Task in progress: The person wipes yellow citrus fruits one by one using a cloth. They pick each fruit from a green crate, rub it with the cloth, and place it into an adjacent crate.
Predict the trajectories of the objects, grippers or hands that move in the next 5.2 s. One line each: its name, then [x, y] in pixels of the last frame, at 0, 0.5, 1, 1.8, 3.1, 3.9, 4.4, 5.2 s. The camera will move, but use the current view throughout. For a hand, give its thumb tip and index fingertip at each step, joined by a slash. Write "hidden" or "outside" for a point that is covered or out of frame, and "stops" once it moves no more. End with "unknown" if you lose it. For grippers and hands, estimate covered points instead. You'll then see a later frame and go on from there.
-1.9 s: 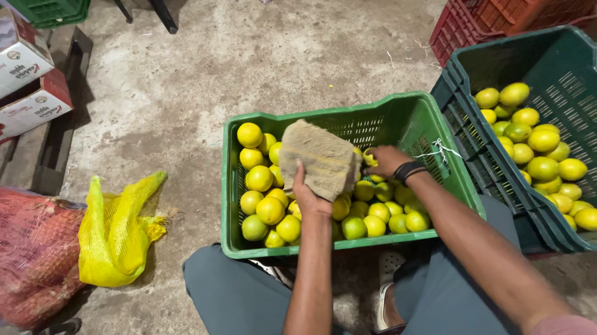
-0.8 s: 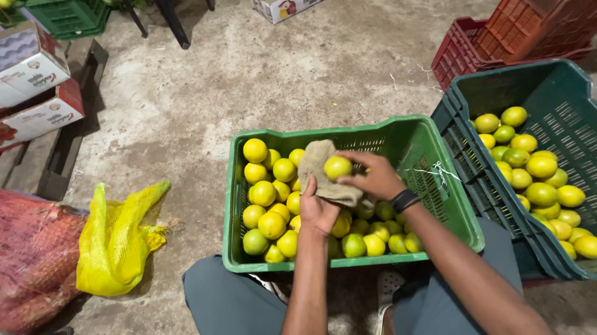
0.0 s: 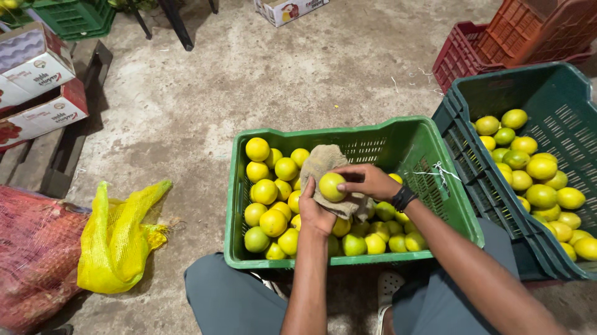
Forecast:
beige burlap cloth: [328, 181] [331, 181] [327, 174] [322, 176] [331, 179] [339, 191] [346, 196] [342, 188]
yellow-green citrus fruit: [333, 187] [335, 188] [331, 188] [333, 171] [344, 185] [342, 166] [344, 166] [345, 181]
left hand: [311, 177]/[327, 167] [310, 178]/[326, 168] [304, 177]/[323, 164] [302, 177]/[320, 162] [317, 177]/[331, 167] [317, 178]/[335, 171] [323, 176]/[342, 170] [323, 176]/[341, 169]
right hand: [337, 189]/[327, 174] [335, 199]/[324, 176] [336, 198]/[325, 175] [336, 187]/[333, 158] [339, 192]/[338, 172] [335, 179]/[346, 149] [341, 183]/[346, 149] [342, 201]/[339, 168]

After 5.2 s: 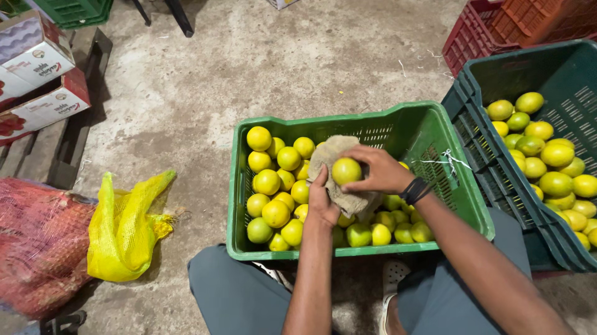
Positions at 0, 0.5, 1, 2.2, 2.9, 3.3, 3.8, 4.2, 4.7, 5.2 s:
beige burlap cloth: [343, 178] [344, 182] [342, 180] [336, 177] [337, 174] [341, 181] [341, 182] [344, 181] [344, 174] [324, 169]
yellow-green citrus fruit: [346, 171] [346, 154] [344, 154] [343, 162] [342, 171] [346, 164] [342, 171] [343, 163] [412, 113] hidden
left hand: [324, 166]/[342, 158] [324, 166]/[337, 157] [322, 167]/[335, 157] [320, 170]/[331, 158] [320, 170]/[333, 159] [321, 171]/[333, 159] [322, 170]/[336, 159] [323, 170]/[338, 159] [323, 171]/[336, 159] [299, 173]/[309, 159]
right hand: [343, 191]/[340, 158] [344, 171]/[346, 136] [340, 173]/[344, 139] [339, 180]/[339, 146] [342, 184]/[337, 158] [348, 176]/[343, 151] [342, 185]/[342, 151] [348, 179]/[347, 148] [398, 123]/[423, 100] [364, 170]/[367, 148]

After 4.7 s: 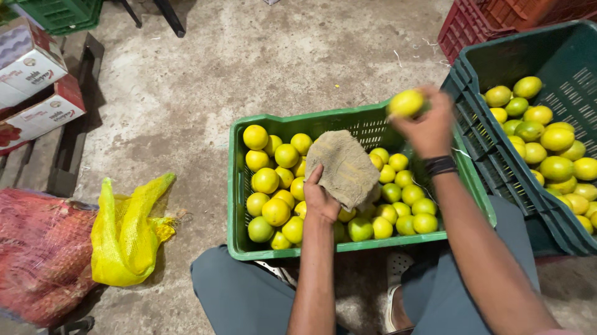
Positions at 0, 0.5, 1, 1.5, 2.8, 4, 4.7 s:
beige burlap cloth: [341, 168] [321, 165] [315, 166] [321, 166] [315, 157] [326, 168] [345, 173]
yellow-green citrus fruit: hidden hidden hidden hidden [325, 184] [335, 166] [353, 142]
left hand: [319, 166]/[333, 154] [296, 170]/[306, 155] [292, 172]/[302, 156] [299, 166]/[309, 154] [300, 163]/[322, 156] [310, 166]/[322, 154] [321, 161]/[339, 151]
right hand: [393, 116]/[418, 91] [362, 164]/[363, 141] [364, 192]/[361, 172] [362, 188]/[355, 167] [332, 191]/[324, 167] [336, 168]/[336, 151] [343, 154]/[352, 131]

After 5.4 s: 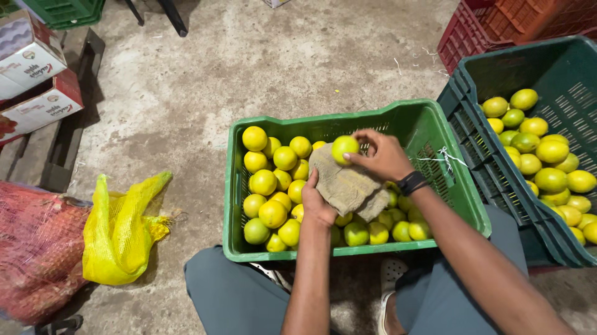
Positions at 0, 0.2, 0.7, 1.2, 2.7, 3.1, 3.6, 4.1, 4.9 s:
beige burlap cloth: [344, 182] [338, 180] [333, 175] [333, 177] [334, 177] [333, 177] [336, 173] [341, 178] [339, 179]
yellow-green citrus fruit: [345, 150] [337, 178] [335, 179] [337, 178] [341, 163] [341, 163] [340, 167] [342, 172] [344, 162]
right hand: [347, 161]/[352, 138] [343, 190]/[336, 164] [336, 183]/[332, 163] [341, 188]/[332, 161] [339, 184]/[337, 150] [338, 184]/[338, 151] [343, 182]/[333, 154] [342, 187]/[332, 155] [342, 180]/[339, 150]

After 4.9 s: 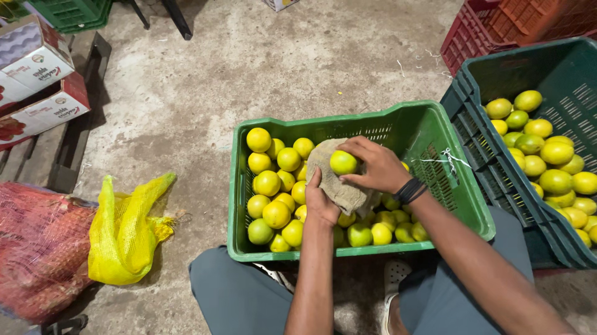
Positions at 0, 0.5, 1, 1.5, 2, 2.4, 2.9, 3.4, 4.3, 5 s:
beige burlap cloth: [339, 180] [340, 180] [336, 178] [335, 172] [331, 167] [330, 170] [330, 171] [330, 169] [342, 171] [329, 170]
yellow-green citrus fruit: [343, 163] [342, 162] [338, 163] [334, 174] [334, 175] [339, 175] [339, 177] [337, 178] [384, 134] hidden
left hand: [317, 166]/[336, 157] [317, 168]/[335, 159] [315, 169]/[332, 159] [312, 169]/[332, 159] [312, 168]/[328, 156] [314, 168]/[329, 156] [315, 169]/[333, 158] [315, 169]/[333, 158] [310, 170]/[329, 158] [300, 175]/[314, 160]
right hand: [342, 181]/[338, 151] [342, 182]/[338, 147] [336, 182]/[336, 148] [342, 185]/[332, 154] [341, 191]/[326, 158] [343, 188]/[330, 159] [347, 194]/[333, 159] [343, 198]/[329, 159] [377, 148]/[392, 119] [372, 174]/[373, 150]

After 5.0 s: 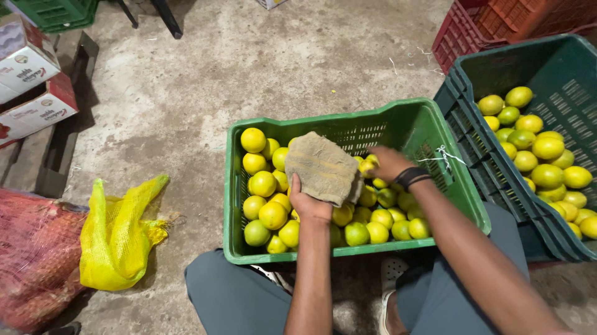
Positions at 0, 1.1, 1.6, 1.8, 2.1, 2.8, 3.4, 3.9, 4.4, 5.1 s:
yellow citrus fruit: hidden [365, 168] [343, 148] [329, 168] [334, 157] [323, 168] [322, 174] [328, 169] [325, 175] [325, 161]
left hand: [294, 174]/[308, 159] [291, 176]/[305, 161] [299, 170]/[315, 158] [303, 167]/[319, 155] [301, 166]/[317, 153] [299, 167]/[318, 154] [299, 169]/[314, 156] [302, 167]/[317, 154] [302, 174]/[318, 162] [298, 173]/[313, 159]
right hand: [365, 172]/[366, 148] [377, 194]/[366, 174] [344, 163]/[349, 137] [333, 181]/[329, 155] [332, 173]/[332, 145] [331, 176]/[323, 156] [325, 177]/[320, 159] [329, 171]/[326, 153] [327, 173]/[324, 163] [325, 176]/[325, 148]

